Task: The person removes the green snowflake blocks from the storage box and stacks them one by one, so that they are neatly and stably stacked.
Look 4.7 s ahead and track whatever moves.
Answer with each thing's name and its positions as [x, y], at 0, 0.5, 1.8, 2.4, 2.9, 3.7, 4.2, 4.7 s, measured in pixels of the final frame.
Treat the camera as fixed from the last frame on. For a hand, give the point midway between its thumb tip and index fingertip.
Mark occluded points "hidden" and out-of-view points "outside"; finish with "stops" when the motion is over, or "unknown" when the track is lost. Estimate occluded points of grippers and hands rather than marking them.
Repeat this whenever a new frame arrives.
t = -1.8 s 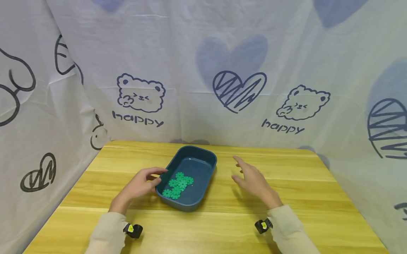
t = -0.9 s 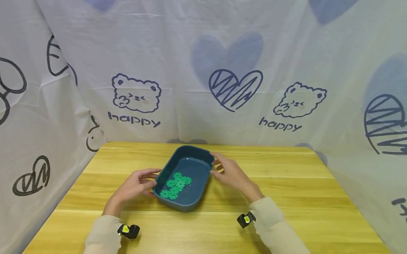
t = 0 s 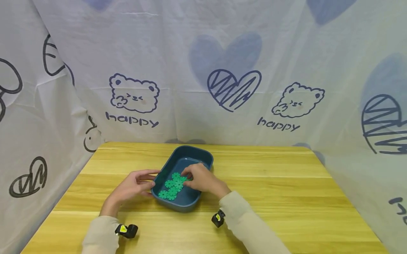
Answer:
green snowflake block: hidden hidden [178, 184] [189, 176] [214, 178] [241, 185] [245, 190] [245, 192]
right hand: [182, 177] [178, 181] [174, 182] [185, 175] [210, 177] [236, 183] [238, 188] [239, 190]

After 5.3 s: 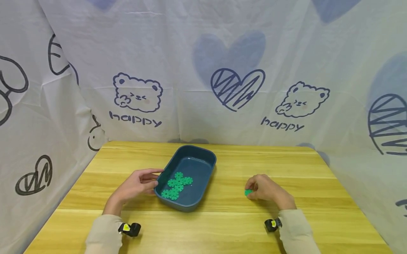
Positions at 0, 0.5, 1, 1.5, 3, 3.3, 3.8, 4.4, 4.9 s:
green snowflake block: [174, 191] [174, 191] [174, 191] [174, 191] [175, 193] [176, 193] [176, 194] [188, 185] [211, 181]
right hand: [242, 191] [240, 180] [211, 174] [187, 179] [175, 192] [175, 193] [175, 192] [187, 183] [209, 180]

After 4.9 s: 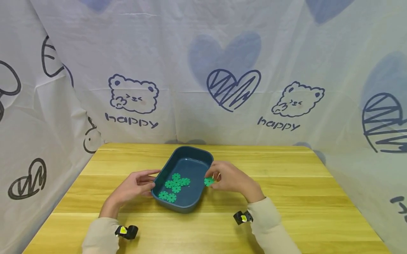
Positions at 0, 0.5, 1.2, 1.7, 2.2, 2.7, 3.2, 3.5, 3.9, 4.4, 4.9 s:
green snowflake block: [209, 181] [230, 184] [244, 189] [246, 191] stops
right hand: [207, 181] [227, 182] [239, 187] stops

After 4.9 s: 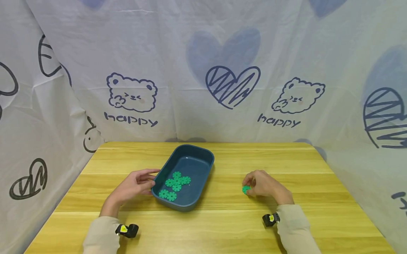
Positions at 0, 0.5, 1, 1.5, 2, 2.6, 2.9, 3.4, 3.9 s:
right hand: [241, 186] [242, 185] [234, 178] [208, 171] [186, 180] [174, 192] stops

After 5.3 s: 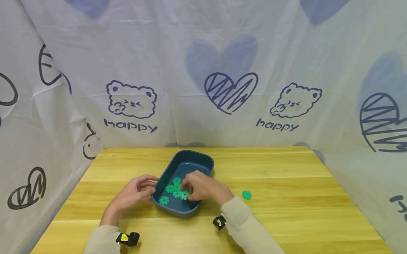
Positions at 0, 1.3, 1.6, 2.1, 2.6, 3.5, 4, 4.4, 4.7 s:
green snowflake block: [184, 195] [191, 189] [199, 184] [209, 182] [222, 184] [241, 189] [244, 192] stops
right hand: [184, 191] [190, 186] [197, 182] [208, 180] [220, 181] [238, 186] [240, 189] stops

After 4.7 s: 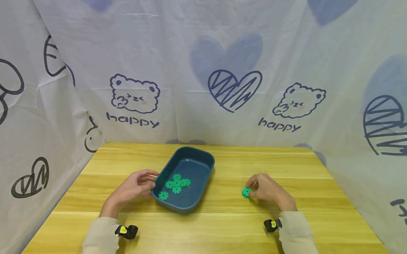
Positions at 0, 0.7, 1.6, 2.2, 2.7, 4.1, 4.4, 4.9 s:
right hand: [243, 188] [242, 189] [242, 190] [243, 190] [243, 191] [242, 191] [242, 189] [225, 182]

